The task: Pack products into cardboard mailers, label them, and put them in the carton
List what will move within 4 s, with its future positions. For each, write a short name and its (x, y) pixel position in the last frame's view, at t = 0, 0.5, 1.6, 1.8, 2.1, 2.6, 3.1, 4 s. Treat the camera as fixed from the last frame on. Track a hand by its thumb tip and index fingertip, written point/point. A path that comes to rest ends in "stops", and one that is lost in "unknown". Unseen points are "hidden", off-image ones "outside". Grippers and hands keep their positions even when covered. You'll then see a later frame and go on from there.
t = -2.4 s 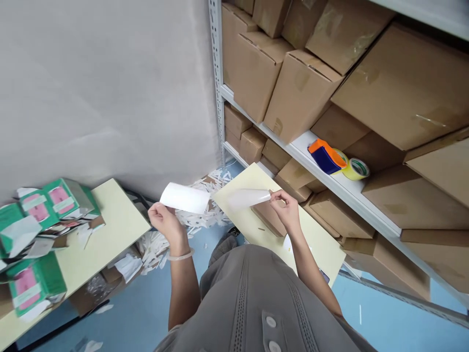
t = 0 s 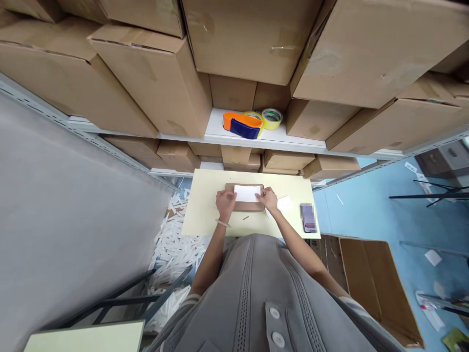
white shipping label: (247, 194) (246, 196) (245, 198) (245, 197) (246, 197) (245, 197) (244, 201) (283, 273)
small brown cardboard mailer: (244, 198) (244, 198) (245, 197) (244, 198) (245, 198) (245, 199) (244, 202) (261, 250)
left hand: (235, 194)/(233, 197) (234, 197)/(234, 199) (235, 198)/(224, 196) (235, 197)/(223, 196) (235, 197)/(225, 197) (235, 198)/(226, 197) (233, 201)/(226, 199) (271, 292)/(256, 282)
right hand: (257, 195)/(260, 198) (255, 197)/(257, 200) (254, 198)/(265, 199) (254, 199)/(264, 201) (254, 198)/(265, 200) (255, 198)/(264, 199) (255, 200)/(261, 203) (306, 279)/(312, 269)

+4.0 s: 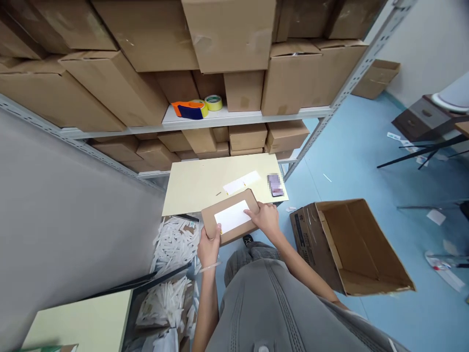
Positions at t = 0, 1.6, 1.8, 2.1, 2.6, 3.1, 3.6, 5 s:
white shipping label: (232, 216) (410, 261) (401, 231) (369, 227) hidden hidden hidden hidden
small brown cardboard mailer: (231, 217) (369, 262) (362, 230) (331, 222) (331, 222) hidden hidden hidden
left hand: (218, 226)/(210, 226) (397, 272)/(381, 266) unknown
right hand: (245, 211)/(257, 208) (444, 258)/(442, 269) (444, 239)/(440, 238) (414, 238)/(410, 233) (376, 227)/(370, 220) (323, 241)/(317, 230) (237, 287)/(234, 267) outside

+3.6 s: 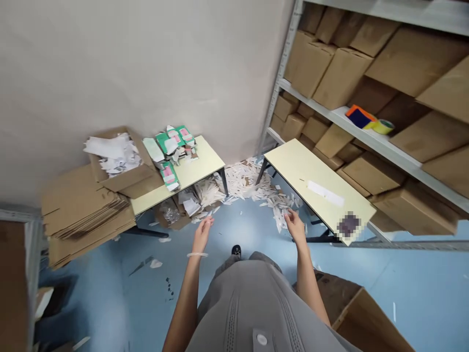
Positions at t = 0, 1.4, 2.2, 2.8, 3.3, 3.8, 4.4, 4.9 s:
green and pink product box: (169, 175) (178, 187) (196, 194) (259, 178) (291, 184) (290, 185) (303, 170) (311, 166)
left hand: (210, 220)/(213, 219) (166, 182)/(164, 183) (190, 189)/(188, 186) (259, 173)/(257, 168) (288, 176)/(289, 173) (298, 176)/(295, 173) (313, 146)/(310, 155) (311, 150)/(312, 149)
right hand: (286, 215)/(287, 211) (171, 179)/(175, 178) (188, 187)/(190, 182) (261, 171)/(264, 171) (291, 176)/(294, 177) (296, 171)/(299, 176) (315, 157)/(312, 159) (312, 153)/(317, 154)

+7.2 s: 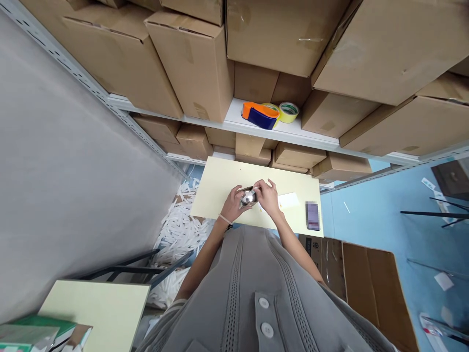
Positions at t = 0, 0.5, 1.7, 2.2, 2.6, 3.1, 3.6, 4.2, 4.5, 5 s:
green and pink product box: (248, 198) (248, 199) (218, 203) (222, 196) stops
pale blue thermos bottle with strap: (248, 197) (248, 195) (277, 192) (267, 180) (250, 166) (259, 164) (252, 176) (251, 178) (260, 173) (258, 186)
left hand: (252, 208)/(246, 194) (252, 206)/(243, 194) (239, 191)/(230, 176) (270, 199)/(262, 181) (255, 180)/(256, 170) (249, 182)/(250, 168) (248, 172)/(256, 171) (256, 178)/(255, 176) (250, 176)/(249, 168) (244, 168)/(246, 153)
right hand: (257, 188)/(254, 189) (258, 187)/(257, 188) (306, 178)/(306, 180) (305, 174)/(299, 173) (275, 182)/(255, 190) (270, 185)/(279, 174) (262, 197)/(275, 177) (255, 196)/(266, 178) (278, 187)/(271, 181) (271, 193)/(256, 203)

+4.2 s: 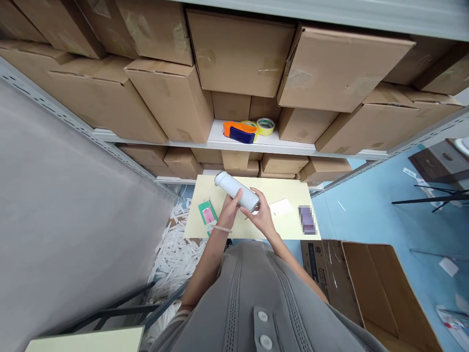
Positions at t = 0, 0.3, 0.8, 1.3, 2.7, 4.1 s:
pale blue thermos bottle with strap: (237, 192) (244, 186) (243, 198) (240, 200) (235, 196) (262, 215)
left hand: (242, 190)/(241, 188) (235, 190)/(234, 182) (225, 184)/(228, 169) (224, 188)/(227, 171) (241, 200)/(234, 191) (219, 213)/(200, 209)
right hand: (243, 209)/(251, 189) (263, 197)/(256, 191) (258, 203)/(245, 215) (252, 209)/(242, 222) (244, 214)/(253, 193) (265, 215)/(275, 211)

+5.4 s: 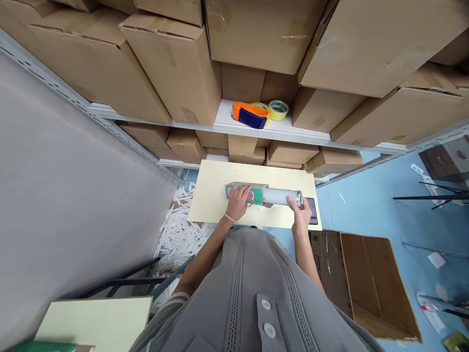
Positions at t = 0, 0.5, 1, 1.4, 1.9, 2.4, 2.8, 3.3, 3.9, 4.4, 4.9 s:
green and pink product box: (245, 195) (263, 199) (247, 204) (243, 205) (248, 202) (248, 200) (253, 199) (234, 182) (215, 164) stops
pale blue thermos bottle with strap: (280, 198) (279, 199) (247, 202) (243, 203) (248, 201) hidden hidden hidden hidden hidden hidden
left hand: (244, 203)/(253, 186) (258, 208)/(264, 190) (248, 211)/(243, 195) (246, 210)/(240, 197) (250, 210)/(243, 196) (247, 200)/(245, 193) (257, 204)/(256, 190) (235, 182)/(234, 169) (220, 167)/(217, 155) (218, 166)/(208, 151) (169, 223)/(146, 214)
right hand: (290, 198)/(294, 196) (274, 203)/(285, 196) (249, 207)/(249, 195) (248, 209)/(243, 192) (251, 205)/(252, 192) (258, 202)/(258, 195) (259, 203)/(260, 196) (267, 201)/(269, 194) (270, 198)/(272, 193) (267, 198)/(269, 191) (245, 192)/(245, 180)

